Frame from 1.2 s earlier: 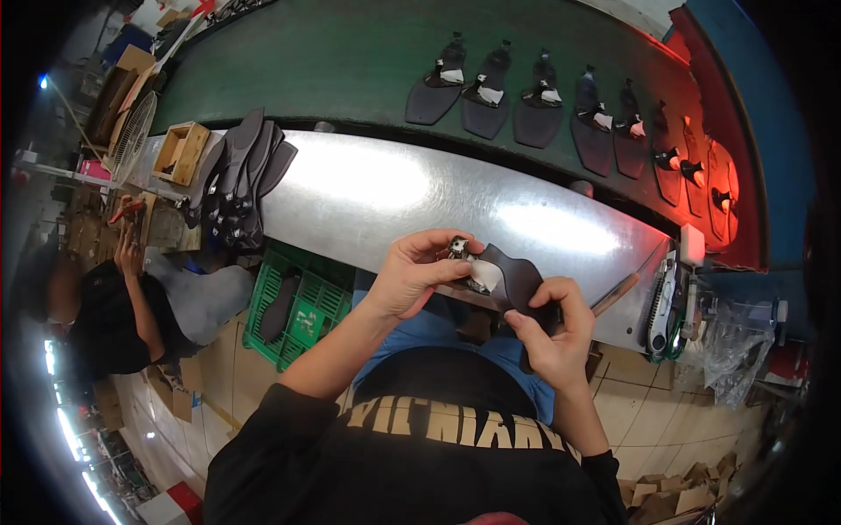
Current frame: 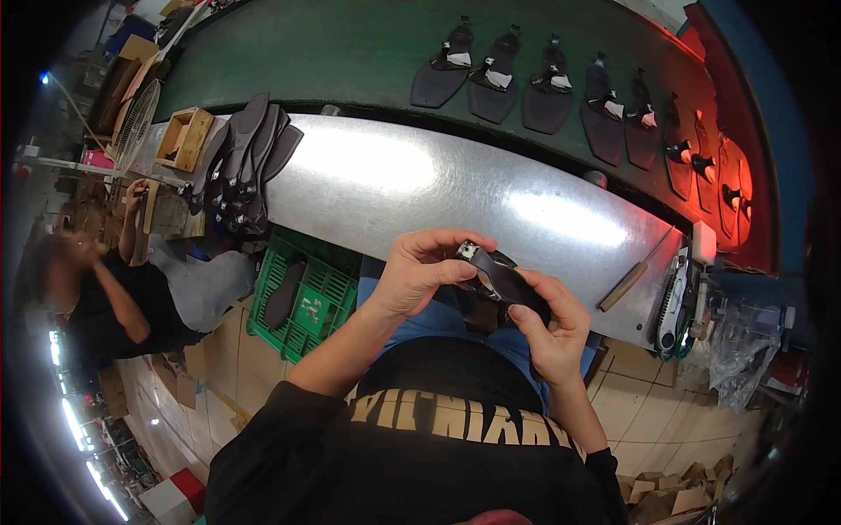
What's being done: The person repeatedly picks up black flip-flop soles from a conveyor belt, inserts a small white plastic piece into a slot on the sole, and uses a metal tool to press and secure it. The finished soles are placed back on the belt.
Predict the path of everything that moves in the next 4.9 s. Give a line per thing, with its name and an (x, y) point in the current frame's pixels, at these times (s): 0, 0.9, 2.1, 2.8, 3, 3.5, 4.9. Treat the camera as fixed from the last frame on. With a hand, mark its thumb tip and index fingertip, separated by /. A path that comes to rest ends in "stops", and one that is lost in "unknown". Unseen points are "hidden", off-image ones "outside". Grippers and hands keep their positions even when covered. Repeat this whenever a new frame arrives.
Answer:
black heeled shoe sole: (507, 281) (501, 302) (515, 292) (504, 296) (500, 298) (504, 289) (492, 304)
left hand: (467, 275)/(478, 242) (459, 298)/(482, 276) (468, 280)/(494, 254) (471, 285)/(494, 259) (471, 284)/(493, 262) (472, 275)/(492, 252) (465, 279)/(466, 277)
right hand: (514, 309)/(520, 275) (513, 318)/(514, 285) (513, 304)/(523, 266) (501, 311)/(502, 295) (494, 321)/(500, 300) (495, 309)/(502, 297) (528, 297)/(532, 279)

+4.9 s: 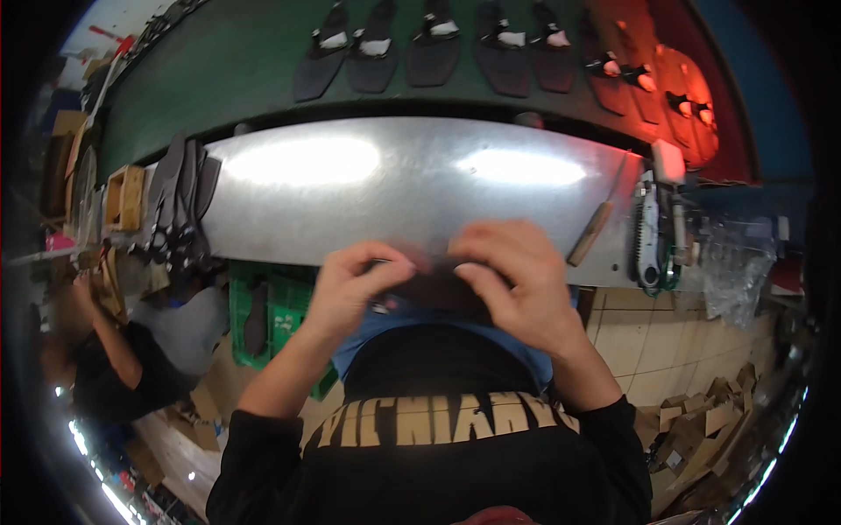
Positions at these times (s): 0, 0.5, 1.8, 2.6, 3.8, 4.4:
black heeled shoe sole: (435, 285) (451, 218) (444, 255) (433, 254) (388, 189) (226, 144)
thin metal tool with wooden handle: (601, 215) hidden (442, 288) (409, 291) (411, 282) (479, 221)
left hand: (402, 265)/(404, 261) (376, 243)/(394, 228) (327, 221)/(398, 250) (284, 231)/(389, 248) (337, 189)/(402, 221) (206, 161)/(226, 156)
right hand: (471, 269)/(470, 249) (563, 220)/(562, 179) (446, 293)/(429, 258) (427, 307)/(422, 298) (430, 300)/(435, 299) (501, 237)/(492, 234)

